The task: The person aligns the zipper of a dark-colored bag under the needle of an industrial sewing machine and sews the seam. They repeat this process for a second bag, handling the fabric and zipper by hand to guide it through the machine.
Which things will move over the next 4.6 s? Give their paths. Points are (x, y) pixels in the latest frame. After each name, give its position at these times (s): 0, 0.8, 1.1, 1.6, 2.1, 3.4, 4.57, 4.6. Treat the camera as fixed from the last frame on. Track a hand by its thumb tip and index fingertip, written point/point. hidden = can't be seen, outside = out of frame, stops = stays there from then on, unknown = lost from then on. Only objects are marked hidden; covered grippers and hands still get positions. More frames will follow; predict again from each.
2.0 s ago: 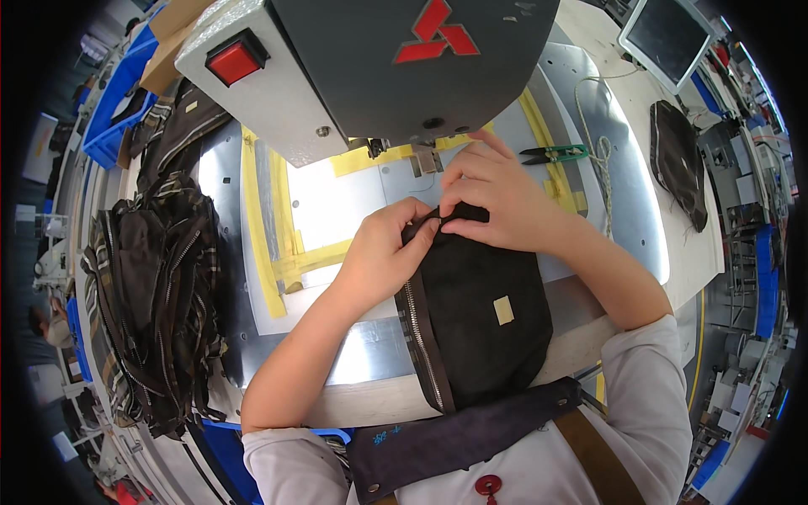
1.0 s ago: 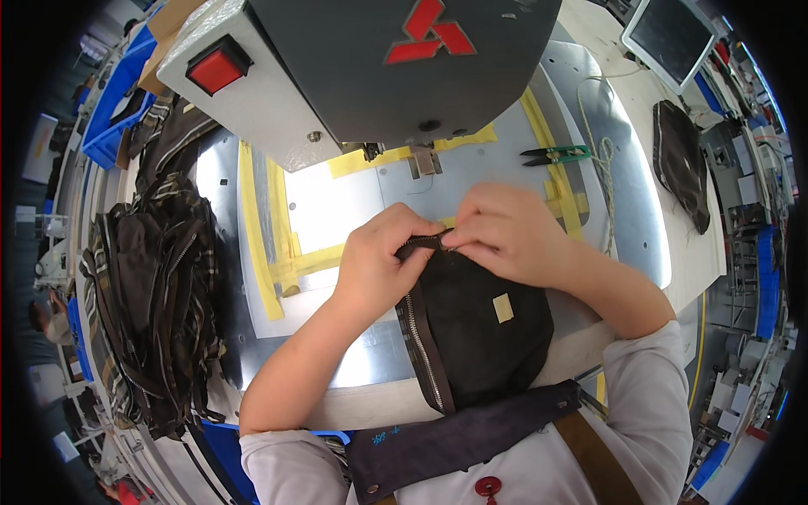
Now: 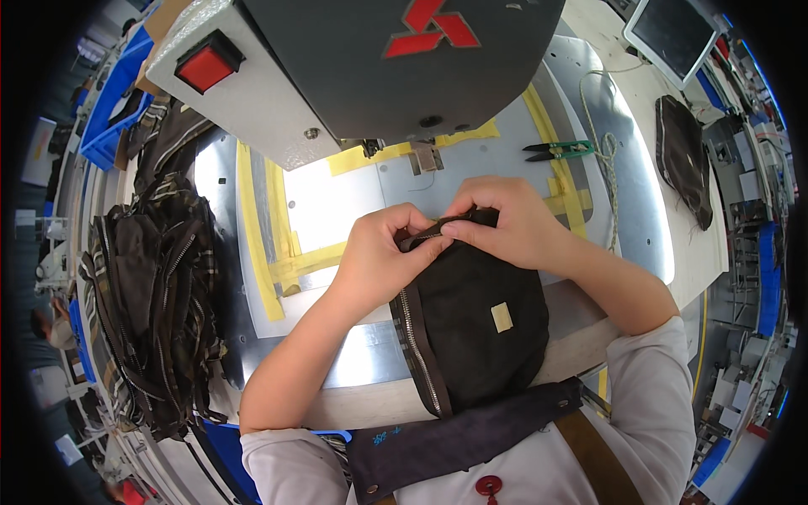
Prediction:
dark zippered bag: (475, 314) (478, 295) (471, 279) (476, 266) (475, 272) (483, 270) (483, 278) (482, 279)
left hand: (443, 243)/(429, 241) (412, 199)/(404, 201) (405, 178)/(397, 178) (402, 162)/(394, 157) (401, 178)/(415, 167) (428, 200)/(438, 172) (418, 207)/(424, 175) (419, 207)/(425, 174)
right hand: (452, 228)/(456, 222) (445, 184)/(452, 181) (442, 169)/(449, 164) (439, 155)/(440, 151) (437, 154)/(440, 147) (437, 155)/(442, 146) (459, 184)/(453, 171) (458, 184)/(452, 171)

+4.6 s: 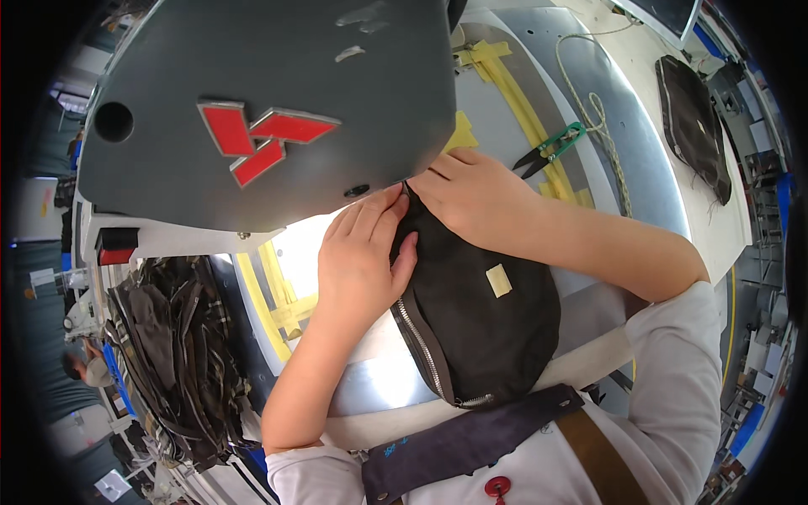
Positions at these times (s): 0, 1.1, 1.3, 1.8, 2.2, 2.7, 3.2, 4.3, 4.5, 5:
left hand: (403, 235)/(403, 201) (379, 210)/(390, 195) (380, 224)/(400, 200) (385, 228)/(402, 201) (385, 227)/(402, 201) (384, 229)/(403, 199) (379, 217)/(396, 189) (381, 232)/(401, 200) (380, 230)/(399, 199) (378, 222)/(395, 194)
right hand: (442, 203)/(434, 189) (442, 213)/(432, 194) (444, 210)/(432, 191) (447, 201)/(435, 182) (448, 204)/(443, 192) (447, 200)/(441, 187) (444, 185)/(438, 172) (448, 205)/(433, 184) (448, 201)/(433, 181) (448, 196)/(430, 173)

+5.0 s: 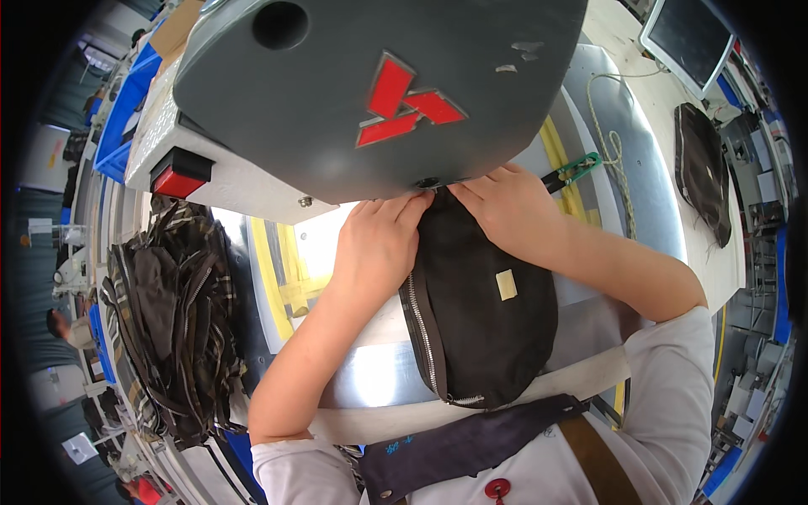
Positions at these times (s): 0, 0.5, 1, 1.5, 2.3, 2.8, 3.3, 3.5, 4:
dark zippered bag: (481, 302) (479, 298) (497, 311) (502, 365) (495, 364) (485, 369) (484, 367) (482, 367) (481, 384)
green thread snips: (572, 170) (572, 170) (572, 170) (572, 170) (469, 256) (502, 237) (529, 219) (488, 255) (473, 268)
left hand: (404, 222)/(426, 198) (403, 216)/(423, 194) (429, 228)/(449, 203) (447, 329)/(452, 301) (453, 312)/(454, 308) (446, 317)/(443, 312) (433, 320)/(431, 316) (434, 319)/(433, 315) (436, 329)/(433, 314)
right hand: (474, 206)/(460, 183) (472, 201)/(458, 178) (491, 223)/(475, 199) (571, 208)/(559, 187) (481, 261)/(493, 242) (506, 250)/(509, 234) (541, 237)/(538, 214) (497, 270)/(510, 245) (474, 280)/(476, 259)

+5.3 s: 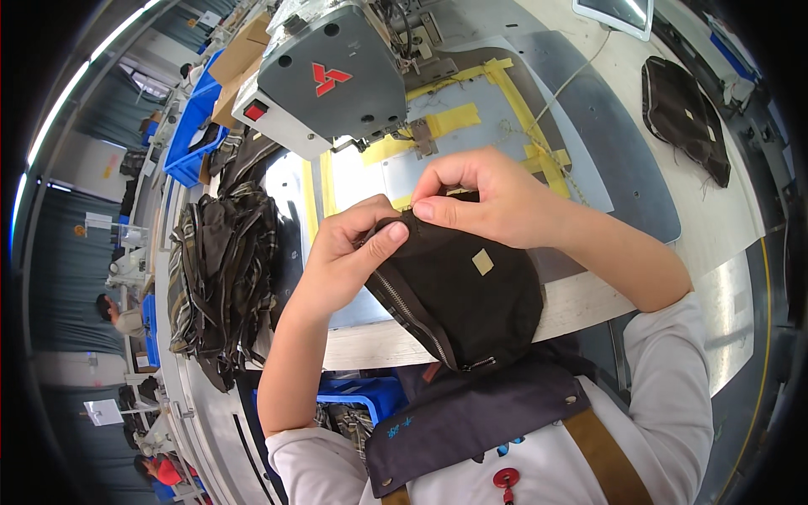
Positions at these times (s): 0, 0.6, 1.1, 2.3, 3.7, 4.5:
dark zippered bag: (460, 280) (467, 299) (473, 292) (453, 294) (361, 293) (356, 285)
left hand: (407, 229)/(406, 238) (402, 234)/(401, 230) (405, 218)/(402, 219) (417, 249)/(412, 240) (388, 224)/(387, 194) (396, 206)/(393, 185)
right hand: (418, 216)/(422, 217) (416, 222)/(417, 232) (416, 210)/(421, 215) (422, 225)/(426, 224) (435, 206)/(437, 208) (459, 177)/(445, 180)

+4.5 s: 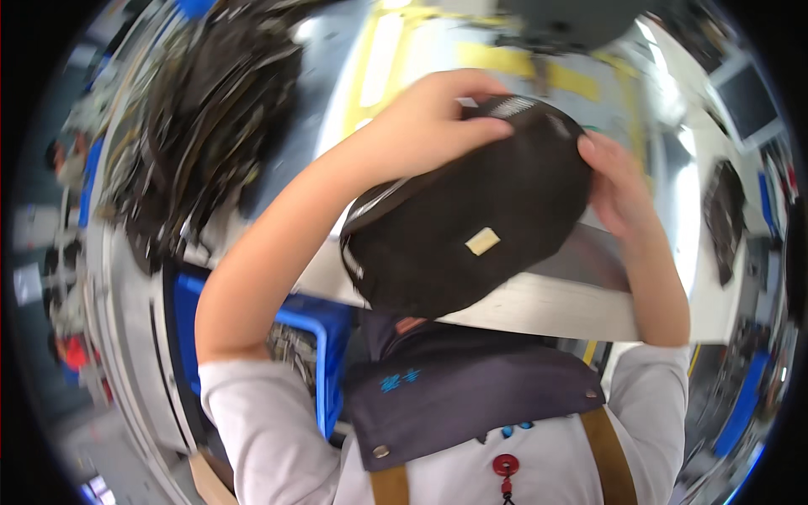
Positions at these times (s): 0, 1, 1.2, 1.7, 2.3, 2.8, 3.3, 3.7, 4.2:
dark zippered bag: (467, 208) (723, 213) (718, 233) (714, 246) stops
right hand: (584, 142)/(554, 132) (695, 194)/(707, 185) (694, 212)/(702, 203) (732, 134)/(736, 138) (733, 129)/(730, 135) (735, 132)/(730, 137) (734, 131)/(729, 135) (721, 131)/(724, 136) (665, 125)/(670, 116)

